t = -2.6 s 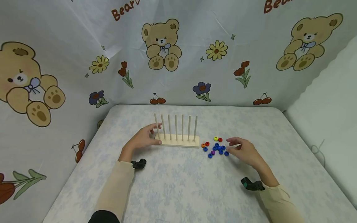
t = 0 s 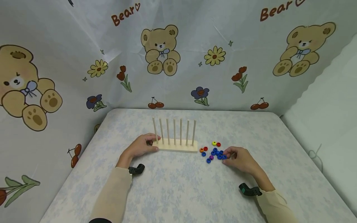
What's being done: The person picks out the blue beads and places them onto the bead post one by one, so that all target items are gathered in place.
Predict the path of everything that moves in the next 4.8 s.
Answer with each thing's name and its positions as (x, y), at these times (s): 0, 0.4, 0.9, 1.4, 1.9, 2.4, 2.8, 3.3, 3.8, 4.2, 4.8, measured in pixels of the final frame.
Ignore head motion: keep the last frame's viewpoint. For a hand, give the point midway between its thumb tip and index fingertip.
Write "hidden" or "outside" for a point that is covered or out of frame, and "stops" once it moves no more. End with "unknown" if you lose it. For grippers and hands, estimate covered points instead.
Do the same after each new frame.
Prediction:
blue bead: (224, 157) (224, 148) (215, 133) (209, 123) (205, 117) (198, 118) (197, 119) (195, 120) (195, 122) (195, 123) (192, 145)
right hand: (226, 159) (227, 151) (217, 136) (210, 124) (206, 118) (198, 119) (197, 119) (195, 121) stops

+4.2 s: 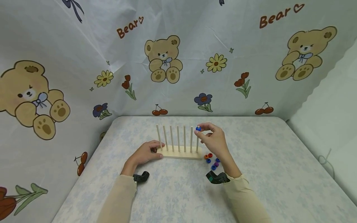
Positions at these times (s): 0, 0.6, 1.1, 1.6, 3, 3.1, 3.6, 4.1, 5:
blue bead: (199, 129) (197, 151) stops
right hand: (199, 129) (199, 130) (202, 128) (206, 127) (227, 141) (228, 143) (229, 153) (230, 157) (229, 159)

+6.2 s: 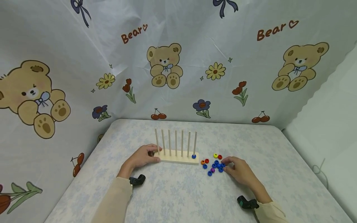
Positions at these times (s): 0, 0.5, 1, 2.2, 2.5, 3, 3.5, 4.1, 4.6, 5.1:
blue bead: (223, 165) (223, 163) (221, 157) (212, 136) (208, 132) (204, 131) (200, 131) (197, 131) stops
right hand: (225, 166) (225, 165) (223, 160) (213, 138) (209, 133) (205, 132) (201, 132) (198, 132) stops

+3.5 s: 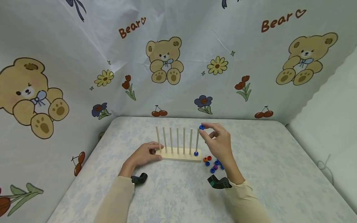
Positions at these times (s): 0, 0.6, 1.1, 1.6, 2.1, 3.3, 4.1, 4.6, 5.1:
blue bead: (202, 128) (199, 128) (198, 129) (199, 130) (196, 151) stops
right hand: (203, 129) (200, 129) (199, 130) (199, 131) (201, 130) (219, 133) (223, 154) (227, 167) (225, 169)

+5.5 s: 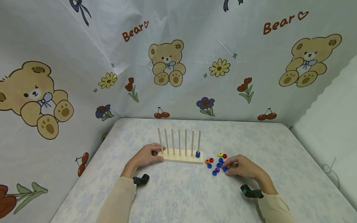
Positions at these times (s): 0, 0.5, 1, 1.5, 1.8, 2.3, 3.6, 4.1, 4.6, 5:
blue bead: (225, 169) (225, 170) (226, 168) (224, 162) (221, 157) (216, 147) (206, 129) (203, 129) (200, 130) (200, 131)
right hand: (226, 171) (227, 172) (227, 171) (226, 165) (223, 159) (217, 150) (206, 131) (203, 131) (201, 131) (200, 133)

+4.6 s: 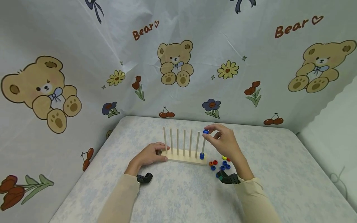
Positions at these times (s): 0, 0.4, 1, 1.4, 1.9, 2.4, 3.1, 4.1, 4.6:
blue bead: (206, 131) (205, 133) (205, 134) (205, 135) (202, 152) stops
right hand: (206, 133) (206, 135) (206, 136) (207, 137) (216, 139) (229, 146) (230, 161) (230, 168) (230, 169)

